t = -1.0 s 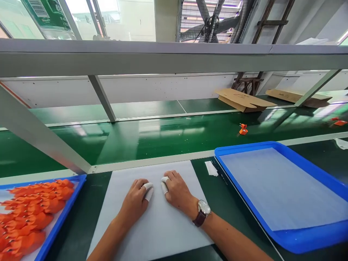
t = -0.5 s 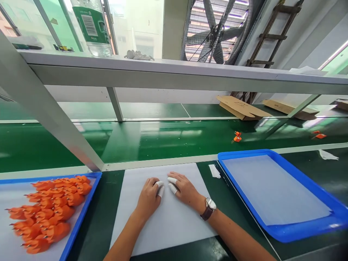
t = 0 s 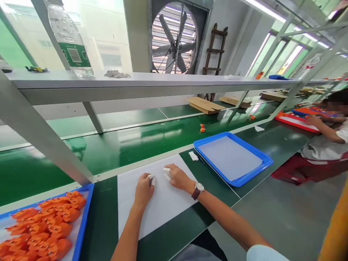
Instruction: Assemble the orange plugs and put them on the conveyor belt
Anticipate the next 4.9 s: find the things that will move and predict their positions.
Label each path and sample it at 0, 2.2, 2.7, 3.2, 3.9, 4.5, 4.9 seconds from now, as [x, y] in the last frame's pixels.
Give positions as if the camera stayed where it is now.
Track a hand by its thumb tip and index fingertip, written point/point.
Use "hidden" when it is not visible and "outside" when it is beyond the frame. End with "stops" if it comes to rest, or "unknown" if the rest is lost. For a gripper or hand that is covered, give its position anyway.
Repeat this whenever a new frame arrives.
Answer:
orange plastic plug: [202, 128] [202, 128] [202, 128] [179, 131] [156, 173] [158, 165] [161, 162]
right hand: [168, 175]/[164, 171] [151, 189]/[145, 191] [159, 172]/[159, 170] [175, 134]/[178, 132] [158, 178]/[154, 170] [160, 179]/[158, 175] [162, 178]/[159, 174]

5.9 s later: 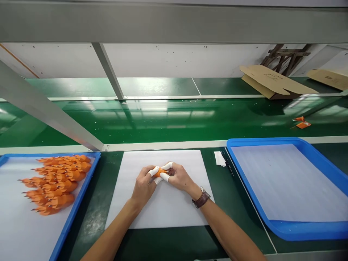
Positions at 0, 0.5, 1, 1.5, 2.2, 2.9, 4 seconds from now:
orange plastic plug: [161, 173] [176, 174] [182, 171] [183, 171] [164, 170] [158, 167] [156, 169]
right hand: [163, 174]/[162, 172] [162, 178]/[160, 173] [164, 175]/[161, 172] [165, 176]/[163, 168] [164, 177]/[160, 173] [163, 173]/[161, 169] [168, 164]/[164, 166]

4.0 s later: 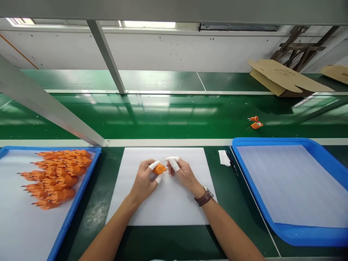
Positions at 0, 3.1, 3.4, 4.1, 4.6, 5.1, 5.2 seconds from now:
orange plastic plug: [256, 123] [256, 123] [256, 123] [256, 123] [162, 146] [152, 191] [151, 187]
left hand: [158, 173]/[161, 162] [168, 168]/[174, 165] [173, 170]/[178, 166] [169, 180]/[172, 180] [160, 162]/[165, 154] [155, 169]/[159, 160] [156, 169]/[159, 160]

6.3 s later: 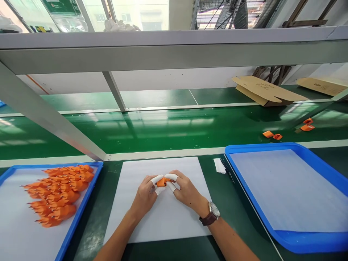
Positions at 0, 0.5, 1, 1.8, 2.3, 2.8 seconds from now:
right hand: [172, 183]/[164, 178] [169, 184]/[163, 179] [168, 184]/[161, 179] [168, 185]/[163, 179] [168, 185]/[163, 181] [172, 172]/[167, 174]

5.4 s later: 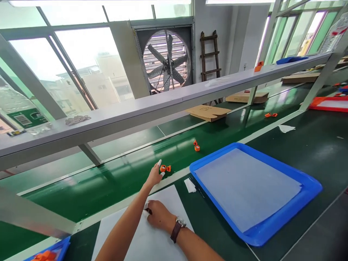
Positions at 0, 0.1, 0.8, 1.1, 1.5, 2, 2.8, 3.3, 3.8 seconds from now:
orange plastic plug: [165, 168] [164, 169] [121, 225] [109, 226] [98, 231] [91, 239] [102, 232] [103, 229] [108, 233]
left hand: [167, 174]/[165, 165] [166, 173]/[165, 166] [139, 233]/[136, 217] [133, 230]/[134, 220] [131, 232]/[133, 219] [129, 231]/[130, 221] [129, 227]/[132, 222] [130, 231]/[131, 217] [133, 236]/[134, 223]
right hand: [147, 213]/[147, 216] [147, 214]/[147, 216] [140, 214]/[140, 216] [137, 222]/[139, 216] [133, 228]/[132, 216] [134, 230]/[132, 218] [135, 229]/[133, 220] [136, 227]/[133, 218] [138, 228]/[135, 224]

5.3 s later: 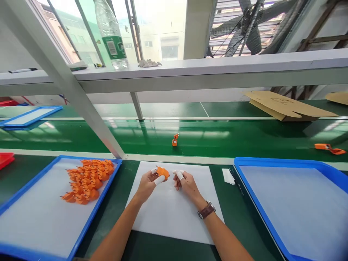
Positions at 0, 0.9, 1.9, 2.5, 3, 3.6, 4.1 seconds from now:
orange plastic plug: [175, 141] [175, 141] [175, 163] [167, 177] [166, 177] [168, 176] [169, 175]
left hand: [164, 178]/[165, 172] [52, 192]/[55, 182] [172, 168]/[172, 160] [167, 178]/[168, 173] [166, 178]/[167, 174] [168, 182]/[171, 175] [168, 181]/[171, 174]
right hand: [177, 171]/[174, 176] [172, 182]/[171, 178] [184, 165]/[177, 171] [170, 182]/[169, 175] [170, 184]/[168, 180] [173, 180]/[170, 177] [172, 179]/[171, 177]

